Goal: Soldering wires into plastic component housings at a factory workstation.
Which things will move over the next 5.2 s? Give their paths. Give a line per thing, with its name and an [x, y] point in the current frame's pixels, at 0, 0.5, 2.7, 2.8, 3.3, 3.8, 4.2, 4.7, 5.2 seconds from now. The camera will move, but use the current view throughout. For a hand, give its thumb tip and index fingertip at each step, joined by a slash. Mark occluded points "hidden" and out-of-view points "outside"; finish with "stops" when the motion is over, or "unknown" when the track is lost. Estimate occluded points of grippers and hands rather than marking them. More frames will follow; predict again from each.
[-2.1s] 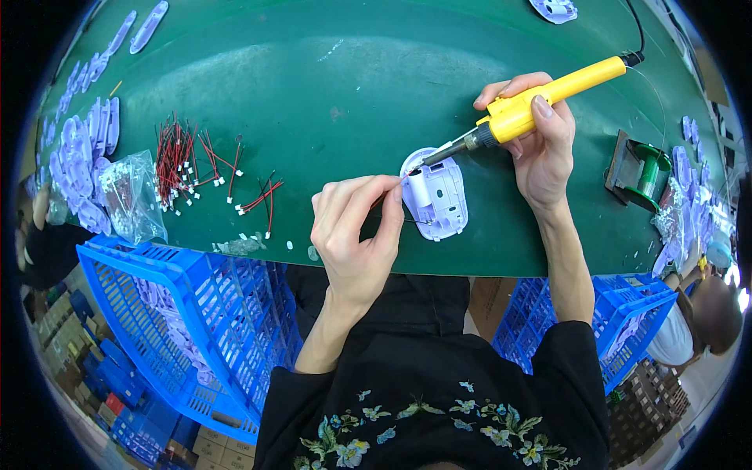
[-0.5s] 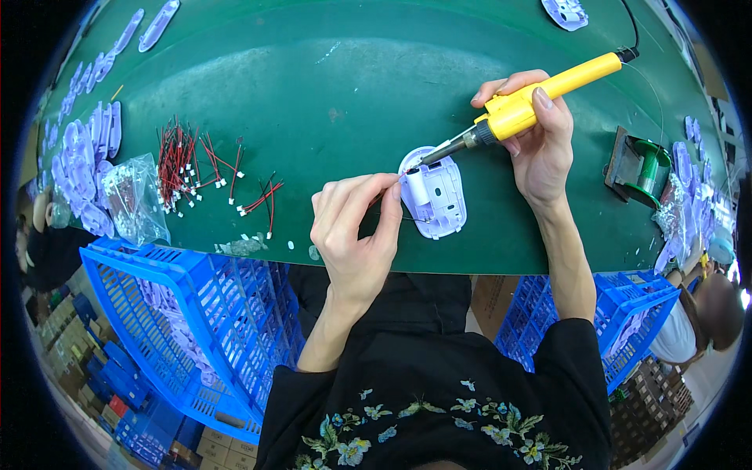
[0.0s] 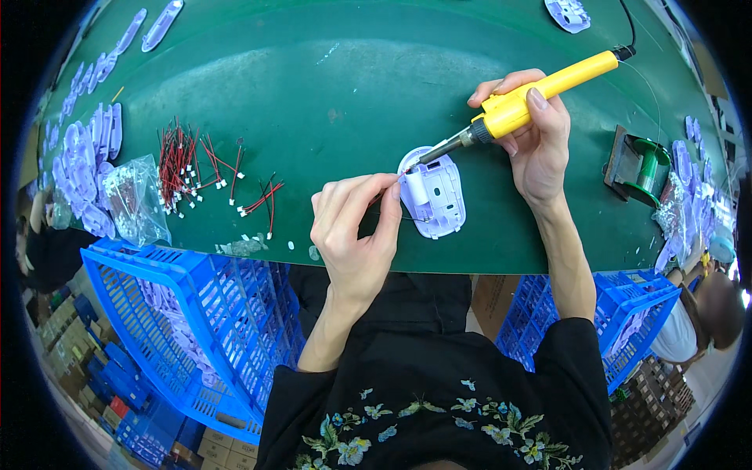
yellow soldering iron: [538, 100] [545, 99] [600, 121] [586, 107] [570, 106] [554, 105] [578, 98] [509, 111] [545, 144]
silver solder wire: [649, 85] [649, 85] [649, 85] [649, 85] [673, 98] [699, 115] hidden [723, 124] [691, 116]

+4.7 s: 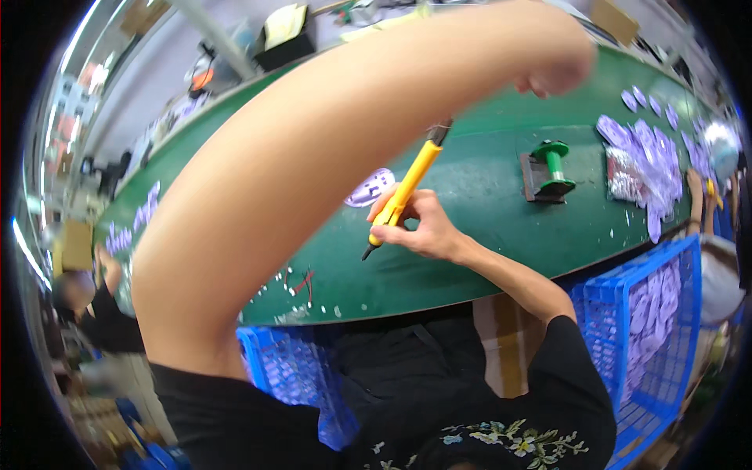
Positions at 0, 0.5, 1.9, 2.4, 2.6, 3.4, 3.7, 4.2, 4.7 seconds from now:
yellow soldering iron: [405, 192] [429, 197] [476, 141] [498, 143] [497, 140] [446, 178] [444, 181] stops
lavender plastic housing: [370, 188] [370, 188] [370, 188] [370, 188] [382, 184] [396, 223] stops
red and black connector wire: hidden hidden hidden [346, 248] [352, 250] [377, 261] stops
silver solder wire: [521, 87] [533, 107] hidden hidden hidden [457, 113] [449, 114] [443, 111] [443, 110]
left hand: [519, 63]/[489, 46] [592, 99]/[590, 103] [322, 296]/[309, 291] [349, 249]/[350, 239] [368, 181]/[368, 179] [388, 256]/[379, 252] stops
right hand: [374, 234]/[376, 218] [395, 231]/[393, 215] [478, 134]/[457, 131] [500, 136]/[481, 133] [497, 133]/[482, 131] [448, 166]/[433, 173] [445, 168]/[431, 177] [441, 170]/[429, 177] [440, 172]/[428, 178]

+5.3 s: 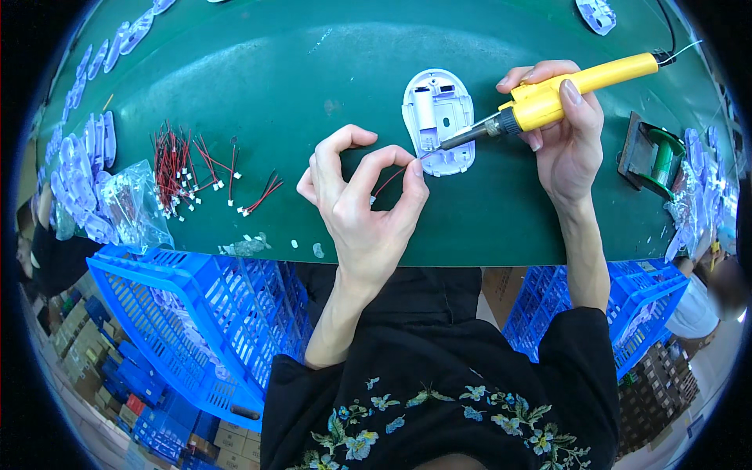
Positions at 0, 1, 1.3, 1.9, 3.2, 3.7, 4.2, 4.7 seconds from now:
yellow soldering iron: [557, 98] [587, 97] [578, 82] [550, 78] hidden hidden [578, 77] [621, 91]
lavender plastic housing: [439, 122] [442, 152] stops
red and black connector wire: [396, 174] [446, 216] [428, 202] [384, 170] hidden hidden [384, 164] [388, 150]
left hand: [413, 174]/[403, 164] [425, 221]/[441, 208] [422, 176]/[417, 166] [399, 155]/[390, 149] unknown
right hand: [568, 83]/[531, 73] [612, 82]/[569, 71] [604, 68]/[563, 61] [574, 59]/[535, 56] unknown

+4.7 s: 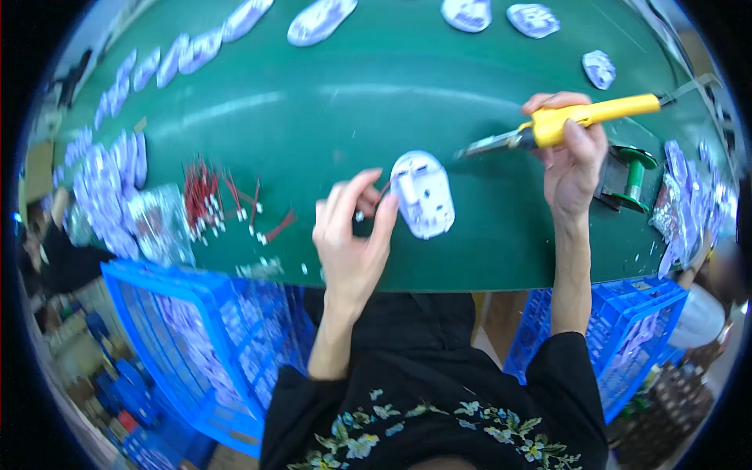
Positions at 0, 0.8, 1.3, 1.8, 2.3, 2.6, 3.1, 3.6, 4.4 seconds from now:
yellow soldering iron: [566, 122] [579, 149] [588, 152] [565, 163] [597, 177] [602, 196] [556, 161] [565, 155] [550, 141]
lavender plastic housing: [422, 194] [623, 35] [623, 35] [623, 35] [581, 36] [151, 193] hidden hidden hidden
lavender plastic housing: [532, 20] [532, 20] [498, 53] [417, 171] stops
red and black connector wire: [280, 227] [280, 227] [280, 227] [280, 227] [280, 227] [280, 227] [280, 227] [332, 209] [413, 203]
silver solder wire: [658, 47] [668, 31] [653, 30] [636, 29] hidden hidden hidden hidden [638, 64]
left hand: [387, 195]/[380, 186] [575, 21]/outside [484, 65]/[485, 45] [518, 74]/[513, 43] [569, 2]/[569, 0] [162, 218]/[151, 202] [256, 268]/[237, 256] [320, 226]/[312, 224] [407, 211]/[401, 210]
right hand: [566, 122]/[549, 102] [556, 217]/[544, 180] [569, 217]/[550, 174] [550, 240]/[527, 201] [599, 233]/[568, 180] [608, 253]/[571, 194] [567, 200]/[529, 156] [580, 182]/[546, 143] [570, 120]/[529, 125]

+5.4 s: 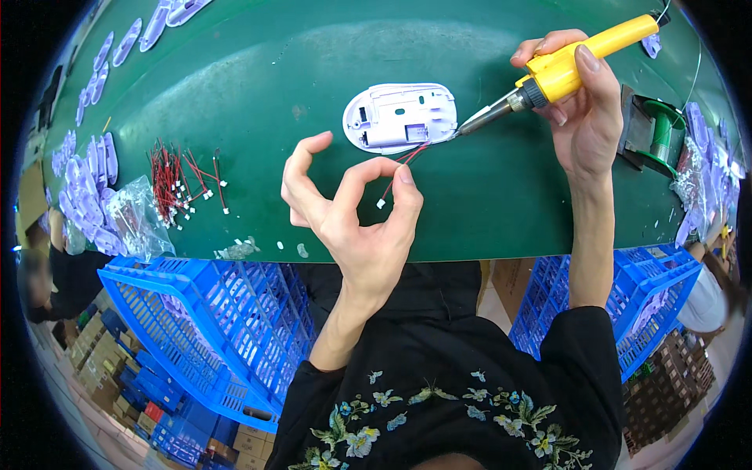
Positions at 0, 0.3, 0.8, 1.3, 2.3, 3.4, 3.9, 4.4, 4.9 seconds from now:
yellow soldering iron: [566, 68] [561, 69] [551, 66] [551, 64] [554, 66] [545, 66] [542, 69] [555, 68] [563, 58]
right hand: [590, 53]/[542, 46] [584, 55]/[538, 49] [572, 52]/[528, 47] [573, 48]/[524, 43] [574, 45]/[528, 46] [563, 41]/[526, 47] [560, 39]/[525, 44] [576, 41]/[541, 42] [581, 40]/[554, 31]

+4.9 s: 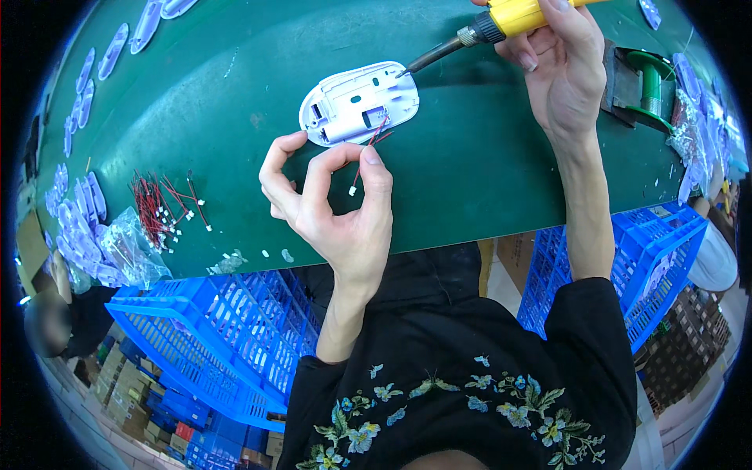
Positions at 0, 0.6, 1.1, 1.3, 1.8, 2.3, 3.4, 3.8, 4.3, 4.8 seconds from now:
yellow soldering iron: [523, 13] [531, 30] [508, 37] [508, 36] [505, 37] [508, 35] [538, 23] [552, 21] [593, 27] [609, 47]
lavender plastic housing: [358, 103] [420, 149] [422, 149] [422, 149] [422, 149] [422, 149] [422, 149] [425, 145] [172, 352] hidden
red and black connector wire: [369, 145] [367, 173] [372, 177] [371, 178] [372, 170] [372, 170] [373, 169] [369, 171] hidden hidden
left hand: [372, 155]/[357, 156] [368, 158]/[358, 159] [378, 168]/[365, 169] [377, 170]/[364, 168] [370, 170]/[361, 169] [376, 172]/[363, 171] [369, 170]/[360, 169] [376, 160]/[366, 161] [153, 399]/[149, 393] [225, 64]/[212, 41]
right hand: outside [562, 6]/outside [522, 10]/[475, 12] [521, 11]/[474, 13] [517, 12]/[474, 14] [524, 9]/[479, 11] [577, 10]/outside [580, 12]/outside [614, 29]/outside [616, 81]/[550, 23]

